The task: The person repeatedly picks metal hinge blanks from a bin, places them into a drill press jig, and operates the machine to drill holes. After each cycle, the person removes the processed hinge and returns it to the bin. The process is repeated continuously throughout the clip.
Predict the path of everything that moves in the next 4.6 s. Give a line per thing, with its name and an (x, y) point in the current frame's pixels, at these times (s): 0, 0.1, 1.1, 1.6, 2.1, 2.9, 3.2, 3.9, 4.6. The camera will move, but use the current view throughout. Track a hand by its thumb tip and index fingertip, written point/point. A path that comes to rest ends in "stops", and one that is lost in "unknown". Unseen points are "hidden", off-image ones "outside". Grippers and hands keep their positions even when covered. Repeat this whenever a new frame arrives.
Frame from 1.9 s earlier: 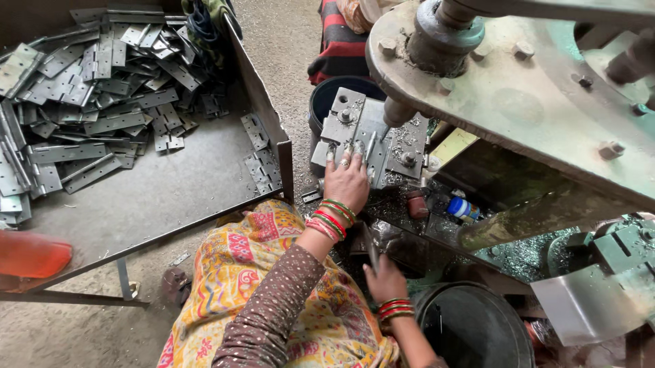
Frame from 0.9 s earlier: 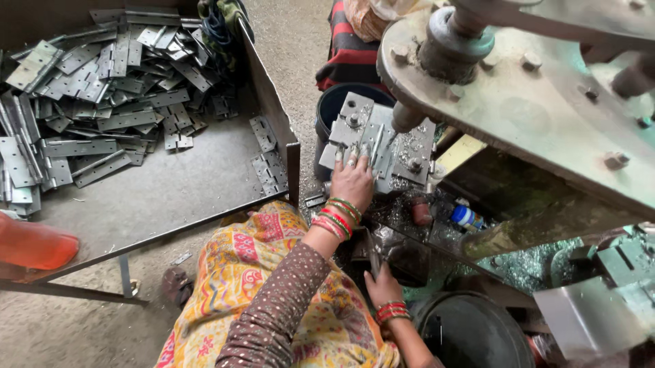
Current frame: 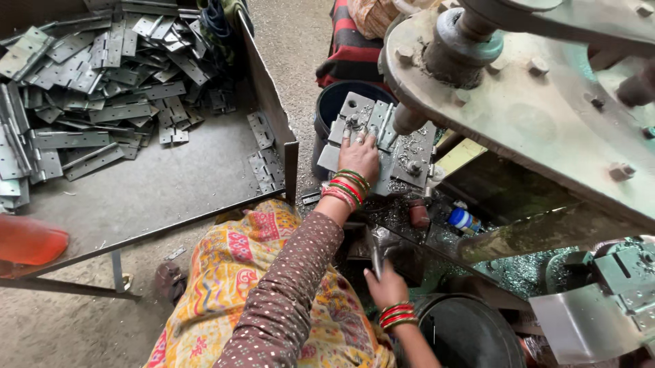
steel hinge: (383, 127) (385, 124) (396, 104) stops
metal drill press lever: (376, 256) (370, 255) (316, 190) hidden hidden hidden hidden hidden hidden
left hand: (371, 156)/(371, 148) (373, 153)/(372, 147) (251, 181)/(267, 175) (244, 178)/(256, 171) (234, 174)/(248, 167) (229, 181)/(241, 174) stops
right hand: (366, 269)/(381, 269) (364, 271)/(376, 270) (301, 147)/(322, 116) (332, 39)/(368, 37) (342, 44)/(371, 42) (325, 39)/(356, 47) (326, 35)/(360, 40) (317, 11)/(362, 12) (302, 21)/(347, 7)

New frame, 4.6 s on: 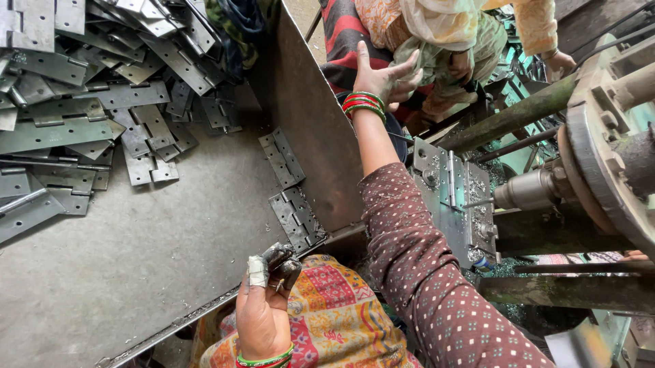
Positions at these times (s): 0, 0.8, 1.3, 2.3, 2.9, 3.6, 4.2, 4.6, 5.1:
two-pronged bent wire hook: hidden hidden hidden (369, 40) (257, 89) (211, 254) (179, 242) (178, 211) (79, 128)
left hand: (254, 267)/(270, 253) (255, 264)/(271, 250) (256, 266)/(269, 251) (257, 264)/(270, 251) (236, 264)/(253, 249) (216, 310)/(212, 271) (197, 269)/(199, 248) (216, 255)/(212, 241) (149, 201)/(98, 180)
right hand: (360, 43)/(423, 52) (346, 32)/(420, 23) (353, 37)/(401, 32) (369, 34)/(371, 26) (249, 82)/(231, 76) (240, 305)/(203, 307) (273, 198)/(252, 189) (326, 101)/(347, 85) (315, 111)/(333, 102)

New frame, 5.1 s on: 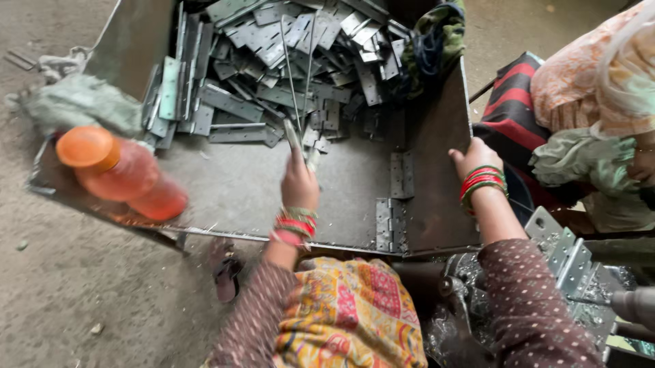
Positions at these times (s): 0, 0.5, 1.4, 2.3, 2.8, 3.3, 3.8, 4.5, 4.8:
two-pronged bent wire hook: (301, 107) (279, 13) (311, 98) (326, 111) (307, 126) (330, 57) (265, 172) (313, 51) (277, 78)
pile of steel hinges: (281, 70) (280, 63) (290, 77) (292, 82) (305, 108) (287, 104) (296, 119) (276, 108) (292, 118)
left hand: (309, 165)/(294, 138) (277, 40)/(272, 39) (283, 167)/(284, 142) (301, 148)/(305, 144) (280, 184)/(289, 161) (321, 87)/(319, 65) (229, 236)/(237, 210) (307, 75)/(305, 51) (268, 113)/(265, 112)
right hand: (450, 152)/(470, 151) (440, 157)/(462, 158) (444, 158)/(465, 156) (444, 156)/(468, 154) (445, 160)/(470, 157) (442, 162)/(466, 159) (445, 163)/(472, 157) (442, 170)/(467, 165) (443, 165)/(467, 160)

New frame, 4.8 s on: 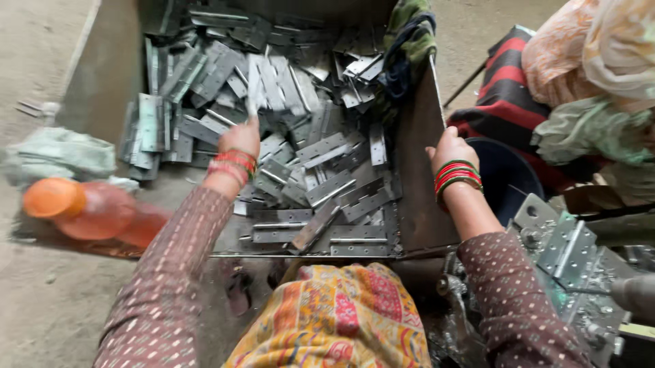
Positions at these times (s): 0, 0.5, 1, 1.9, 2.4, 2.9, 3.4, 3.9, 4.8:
two-pronged bent wire hook: (255, 92) (208, 221) (308, 72) (213, 208) (350, 94) (334, 174) (312, 143) (324, 147) (368, 155)
pile of steel hinges: (271, 128) (271, 141) (267, 134) (271, 149) (269, 139) (264, 154) (271, 160) (273, 156) (272, 153)
left hand: (252, 127)/(250, 126) (199, 276)/(194, 248) (311, 95)/(297, 69) (194, 263)/(200, 233) (340, 122)/(342, 99) (306, 215)/(318, 202) (289, 192)/(293, 163) (314, 182)/(314, 175) (343, 231)/(342, 188)

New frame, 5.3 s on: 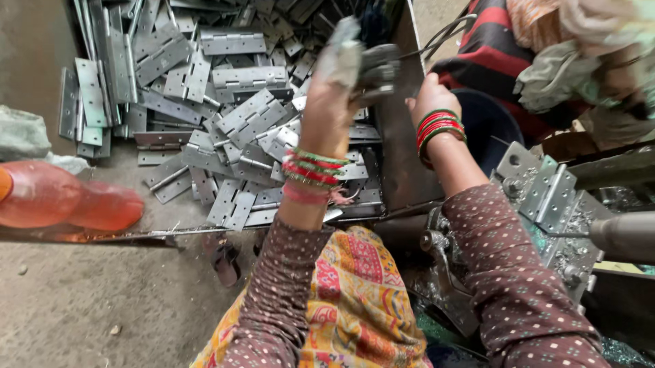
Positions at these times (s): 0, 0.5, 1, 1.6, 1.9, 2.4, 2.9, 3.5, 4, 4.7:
steel hinge: hidden (350, 129) (355, 126) (325, 156) (322, 204) (496, 257) (509, 249) (510, 248) (520, 229) (527, 227)
two-pronged bent wire hook: (414, 51) (432, 31) stops
metal drill press lever: (446, 276) (446, 276) (446, 276) (446, 276) (452, 294) (460, 322) (452, 298) (420, 300) stops
left hand: (342, 67)/(346, 36) (339, 122)/(348, 108) (347, 114)/(347, 115) (304, 166)/(290, 148) (309, 217)/(295, 195) (483, 272)/(474, 236) (503, 279)/(491, 251) (490, 277)/(488, 251) (492, 253)/(491, 237) (504, 252)/(498, 242)
right hand: (408, 102)/(431, 90) (409, 93)/(433, 79) (409, 96)/(433, 83) (418, 84)/(445, 72) (369, 163)/(395, 121) (438, 361)/(480, 337) (444, 330)/(466, 336) (415, 321)/(426, 323) (414, 319)/(423, 320) (415, 324)/(431, 322)

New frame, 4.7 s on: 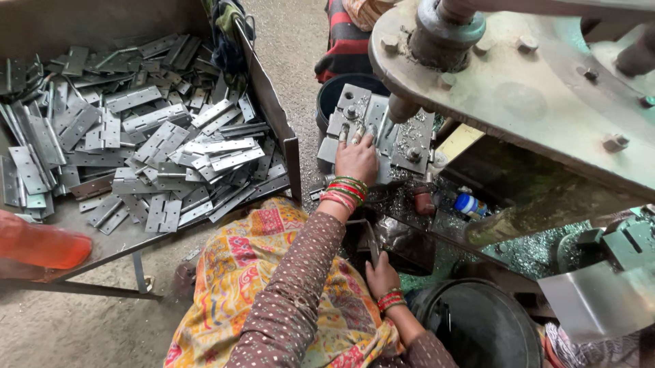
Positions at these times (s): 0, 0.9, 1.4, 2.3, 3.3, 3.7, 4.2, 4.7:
steel hinge: (380, 133) (376, 136) (383, 184) (364, 160) (374, 146) (372, 136) (375, 138) (375, 123)
metal drill press lever: (372, 245) (381, 233) (378, 231) (380, 239) (374, 242) (376, 242) (383, 243) (372, 245)
left hand: (373, 157)/(371, 154) (367, 171)/(363, 169) (369, 173)/(371, 164) (369, 174)/(351, 153) (378, 171)/(364, 156) (370, 157)/(364, 148) (369, 161)/(366, 161) (369, 152)/(368, 147)
right hand: (369, 261)/(383, 255) (382, 243)/(399, 231) (385, 241)/(404, 228) (380, 248)/(395, 238) (366, 258)/(377, 257) (372, 257)/(382, 257) (374, 262)/(393, 261) (367, 260)/(381, 256)

